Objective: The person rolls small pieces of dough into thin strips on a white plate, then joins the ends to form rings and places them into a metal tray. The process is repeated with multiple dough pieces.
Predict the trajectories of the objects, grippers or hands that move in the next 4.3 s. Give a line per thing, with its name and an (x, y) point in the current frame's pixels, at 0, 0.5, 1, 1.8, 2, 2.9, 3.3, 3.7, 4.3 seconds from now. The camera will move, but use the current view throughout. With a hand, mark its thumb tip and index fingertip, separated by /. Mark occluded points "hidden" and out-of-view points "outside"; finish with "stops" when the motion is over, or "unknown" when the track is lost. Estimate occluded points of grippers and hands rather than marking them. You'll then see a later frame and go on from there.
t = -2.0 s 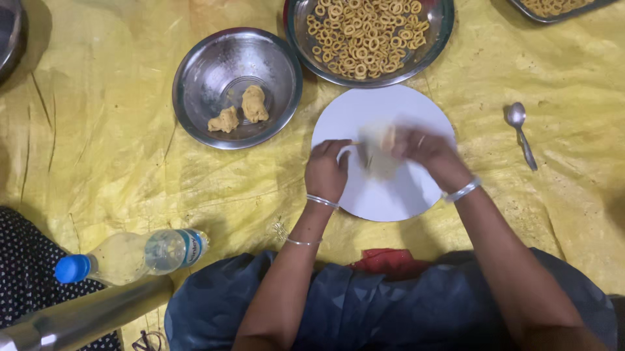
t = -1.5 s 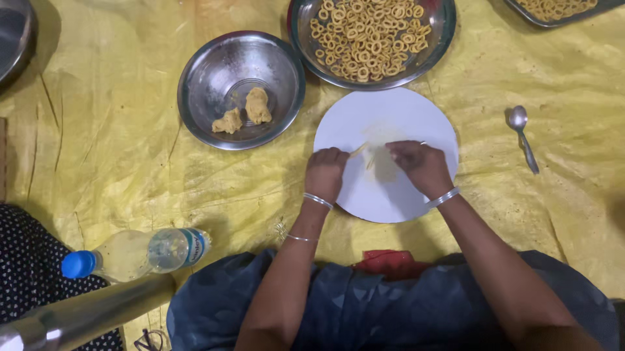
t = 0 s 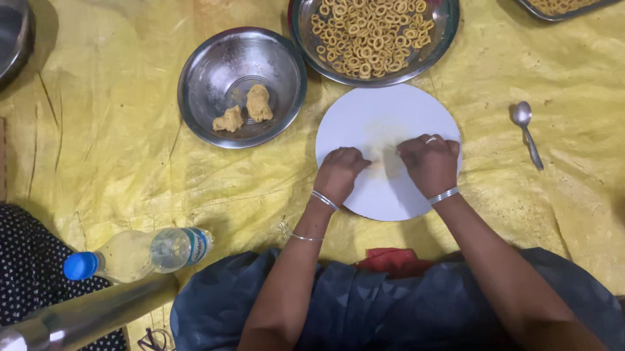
long thin dough strip: (377, 161) (378, 159) (376, 159) (364, 172) (364, 172) (364, 172) (364, 172) (364, 172) (350, 151)
left hand: (356, 169)/(366, 164) (355, 168)/(363, 160) (353, 169)/(362, 157) outside outside outside outside (366, 225)/(374, 214) (333, 145)/(332, 133)
right hand: (399, 154)/(400, 154) (395, 159)/(394, 158) (398, 161)/(391, 155) outside outside outside outside (540, 311)/(538, 290) (351, 148)/(373, 108)

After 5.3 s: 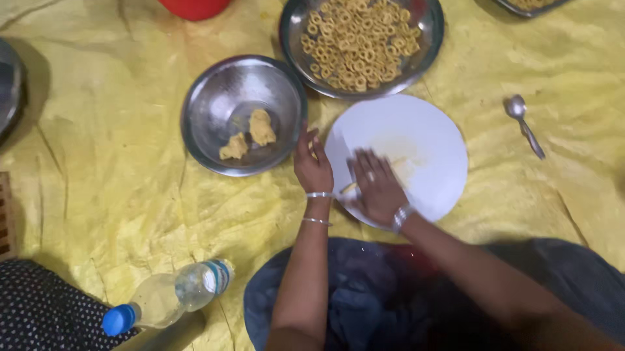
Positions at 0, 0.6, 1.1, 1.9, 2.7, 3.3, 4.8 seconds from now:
long thin dough strip: (369, 175) (359, 157) (360, 147) (366, 171) (375, 182) (370, 172) (357, 150)
left hand: (316, 139)/(304, 122) (318, 137)/(307, 121) (322, 138)/(312, 122) (323, 142)/(313, 125) (331, 145)/(323, 129) (355, 164)/(348, 146) (340, 156)/(341, 148)
right hand: (349, 202)/(355, 158) (345, 179)/(359, 136) (341, 162)/(362, 123) (361, 204)/(376, 164) (375, 212)/(396, 169) (369, 204)/(386, 162) (376, 192)/(395, 155)

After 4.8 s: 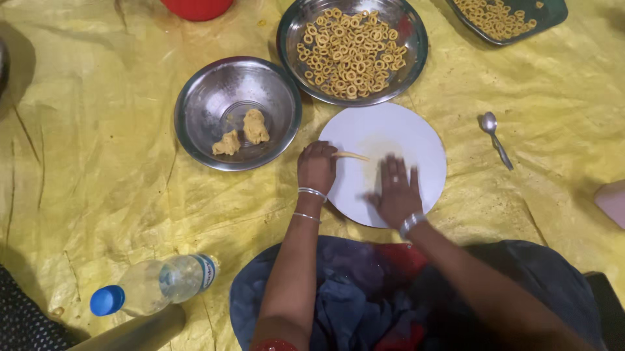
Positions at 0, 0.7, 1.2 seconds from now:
left hand: (334, 159)/(335, 152) (329, 175)/(322, 143) outside
right hand: (366, 195)/(385, 161) (430, 210)/(442, 175) (495, 220)/(503, 209)

